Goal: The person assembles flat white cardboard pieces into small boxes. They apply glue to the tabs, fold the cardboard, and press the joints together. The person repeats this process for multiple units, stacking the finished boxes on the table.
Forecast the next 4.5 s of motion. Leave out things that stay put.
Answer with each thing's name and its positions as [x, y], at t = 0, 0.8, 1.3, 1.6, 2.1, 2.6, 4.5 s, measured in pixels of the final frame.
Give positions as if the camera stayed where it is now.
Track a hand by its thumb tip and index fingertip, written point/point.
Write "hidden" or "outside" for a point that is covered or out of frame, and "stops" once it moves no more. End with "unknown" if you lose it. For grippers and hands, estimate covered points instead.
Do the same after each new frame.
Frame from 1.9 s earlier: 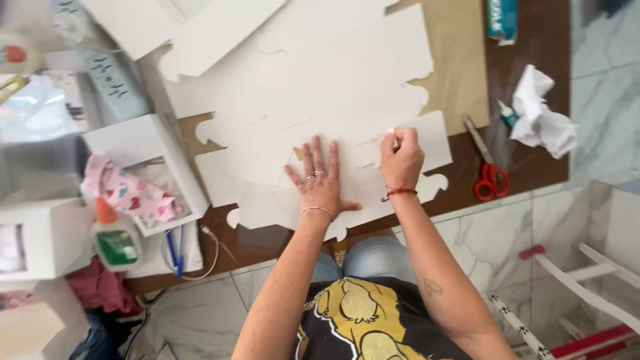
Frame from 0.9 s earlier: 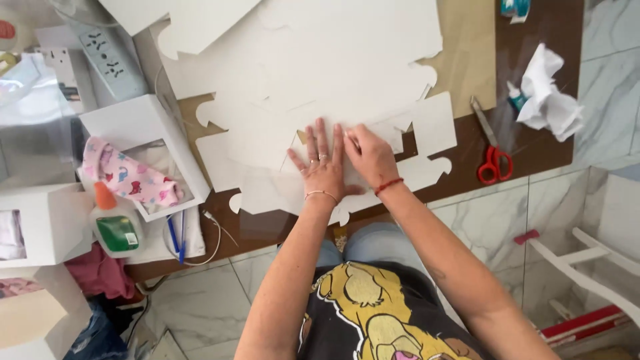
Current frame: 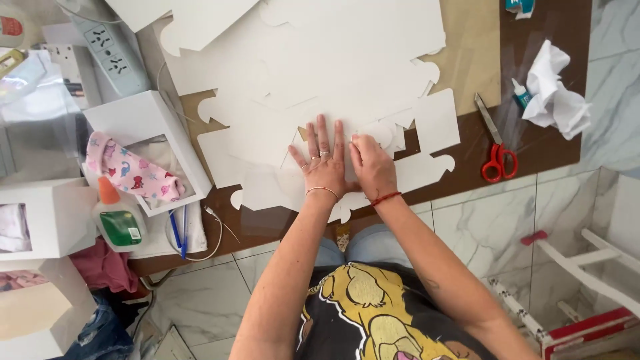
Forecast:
small white eraser: [354, 138] [413, 110] [481, 67] stops
flat white cardboard box template with window: [364, 74] [364, 74] [362, 77] [360, 85] [585, 168] outside [528, 94]
left hand: [356, 186]/[339, 123] [359, 192]/[340, 126] [306, 171]/[289, 153] [310, 165]/[294, 155] [419, 235]/[415, 228] [514, 279]/[512, 260] [349, 226]/[359, 216]
right hand: [349, 144]/[353, 145] [418, 111]/[420, 112] [449, 114]/[458, 105] [438, 117]/[445, 120] outside outside [611, 207]/[597, 184]

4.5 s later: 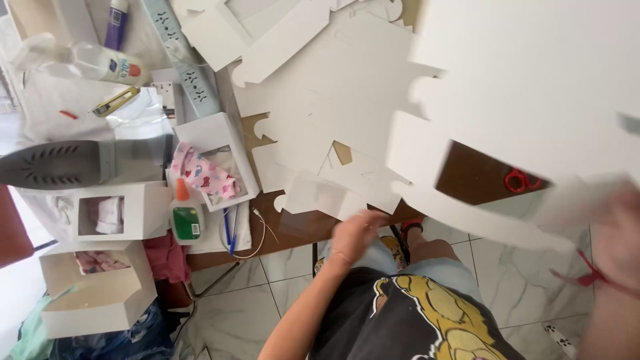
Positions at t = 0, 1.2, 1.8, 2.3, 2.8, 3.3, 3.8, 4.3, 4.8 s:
flat white cardboard box template with window: [530, 100] [390, 108] stops
clear plastic window sheet: [320, 198] [333, 174] [331, 124] [328, 125] [335, 121] [395, 139] [393, 137] [417, 152] [407, 157]
left hand: [375, 225]/[385, 216] [314, 187]/[332, 194] [327, 150]/[347, 143] [327, 151]/[346, 148] [333, 147]/[352, 138] [389, 162]/[390, 159] [397, 181]/[393, 174] [312, 200]/[298, 196] [363, 192]/[357, 182]
right hand: [618, 191]/[602, 172] [387, 184]/[375, 150] [423, 249]/[389, 232] [391, 186]/[369, 182] [442, 188]/[430, 158] [447, 160]/[437, 145] [445, 148]/[442, 146] [459, 141]/[456, 136] [435, 130]/[433, 129]

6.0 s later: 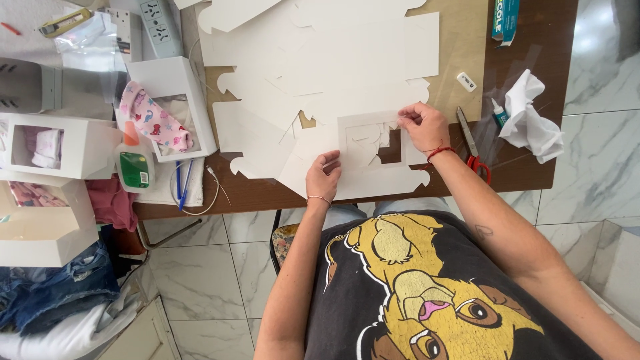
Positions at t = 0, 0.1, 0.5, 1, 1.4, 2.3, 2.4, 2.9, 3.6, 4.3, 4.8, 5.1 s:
clear plastic window sheet: [370, 142] [370, 143] [370, 142] [370, 143] [372, 146] [374, 143] [379, 136] [366, 102] [423, 71] [444, 80] [473, 97] [488, 116]
red-handled scissors: [472, 153] [472, 153] [472, 153] [472, 153] [472, 153] [472, 153] [472, 153] [479, 157] [489, 206] [483, 187] [499, 188] [506, 186]
left hand: [338, 171]/[336, 151] [338, 172]/[336, 151] [338, 172]/[337, 152] [340, 171]/[338, 154] [340, 171]/[339, 156] [361, 176]/[349, 128] [359, 169]/[364, 155] [359, 139]/[343, 135] [425, 111]/[404, 107] [438, 114]/[417, 111] [464, 124]/[443, 118] [472, 133]/[452, 129]
right hand: [399, 120]/[400, 114] [399, 120]/[400, 115] [399, 119]/[401, 115] [401, 123]/[405, 115] [401, 129]/[408, 123] [393, 146]/[391, 145] [424, 143]/[425, 129] [474, 184]/[486, 165] [474, 249]/[455, 215] [454, 223]/[454, 193] [464, 206]/[466, 199] [467, 200]/[469, 197]

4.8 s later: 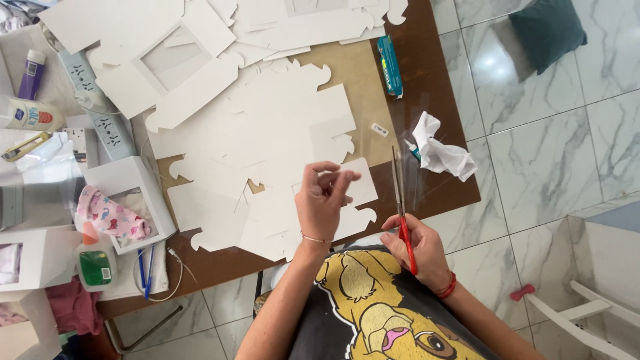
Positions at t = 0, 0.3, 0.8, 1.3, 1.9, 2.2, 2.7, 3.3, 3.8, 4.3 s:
clear plastic window sheet: [352, 150] [367, 161] [389, 177] [391, 179] [383, 177] [337, 172] [303, 192] [319, 191] [314, 194] [315, 196]
red-handled scissors: [401, 214] [407, 212] [422, 210] [426, 210] [412, 198] [407, 192] [401, 185] stops
left hand: [351, 171]/[337, 169] [360, 176]/[347, 176] [379, 195]/[367, 192] [384, 196]/[373, 193] [375, 193]/[367, 189] [339, 201]/[335, 192] [291, 208]/[294, 196] [308, 191]/[306, 175] [288, 215]/[283, 198] [295, 222]/[291, 202]
right hand: [382, 235]/[384, 228] [383, 229]/[387, 226] [399, 224]/[400, 220] [402, 223]/[404, 224] [394, 211]/[397, 211] [403, 212]/[412, 207] [405, 208]/[410, 192] [339, 216]/[330, 193] [346, 216]/[335, 194] [354, 207]/[337, 194]

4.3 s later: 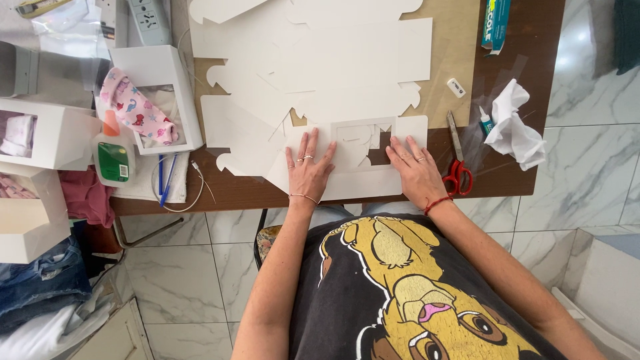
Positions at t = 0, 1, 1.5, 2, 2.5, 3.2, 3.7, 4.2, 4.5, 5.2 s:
clear plastic window sheet: [362, 144] [361, 142] [363, 138] [363, 114] [362, 96] [414, 76] [413, 80] [430, 99] [445, 110] [454, 134]
red-handled scissors: [458, 158] [458, 158] [458, 158] [459, 156] [474, 162] [456, 179] [448, 174] [461, 174] [467, 179] [481, 177]
left hand: [332, 167]/[335, 144] [334, 171]/[322, 151] [366, 165]/[351, 151] [362, 155]/[358, 135] [341, 107]/[333, 102] [389, 89]/[376, 79] [385, 89]/[371, 81] [410, 105]/[399, 98] [424, 113]/[413, 106] [441, 131]/[429, 125]
right hand: [401, 167]/[387, 149] [407, 168]/[385, 147] [404, 170]/[385, 147] [441, 184]/[456, 163] [458, 190]/[465, 174] [448, 215]/[433, 186] [426, 210]/[430, 187] [436, 196]/[441, 188] [443, 197]/[446, 192] [453, 193]/[458, 192]

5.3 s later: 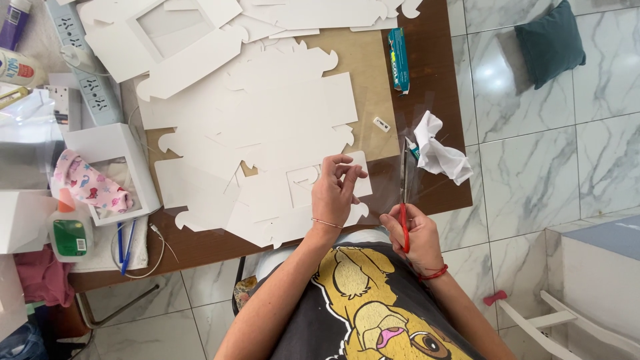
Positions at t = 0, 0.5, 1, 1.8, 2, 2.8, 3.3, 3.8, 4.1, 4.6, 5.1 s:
clear plastic window sheet: [368, 168] [334, 154] [311, 178] [314, 186] [311, 185] [312, 185] [312, 184] [312, 183] [312, 182] [262, 174] [240, 180]
red-handled scissors: [403, 200] [401, 191] [395, 189] stops
small teal glue tube: [413, 149] [413, 149] [413, 149] [413, 149] [413, 149] [413, 149] [413, 149] [413, 149] [413, 149] [415, 149] [399, 143]
left hand: [357, 167]/[349, 162] [323, 165]/[316, 164] [300, 195]/[290, 198] [290, 206]/[285, 205] [290, 208]/[283, 209] [289, 209]/[283, 211] [289, 210]/[283, 211] [287, 207]/[280, 197] [298, 199]/[287, 193] [265, 198]/[264, 192] [246, 203]/[246, 201]
right hand: [383, 217]/[388, 217] [393, 212]/[406, 201] [389, 202]/[393, 189] [338, 187]/[343, 181] [339, 187]/[344, 182] [339, 187]/[345, 183] [339, 187]/[344, 184] [337, 185]/[344, 183] [337, 186]/[342, 184] [413, 153]/[415, 145] [394, 146]/[402, 138]

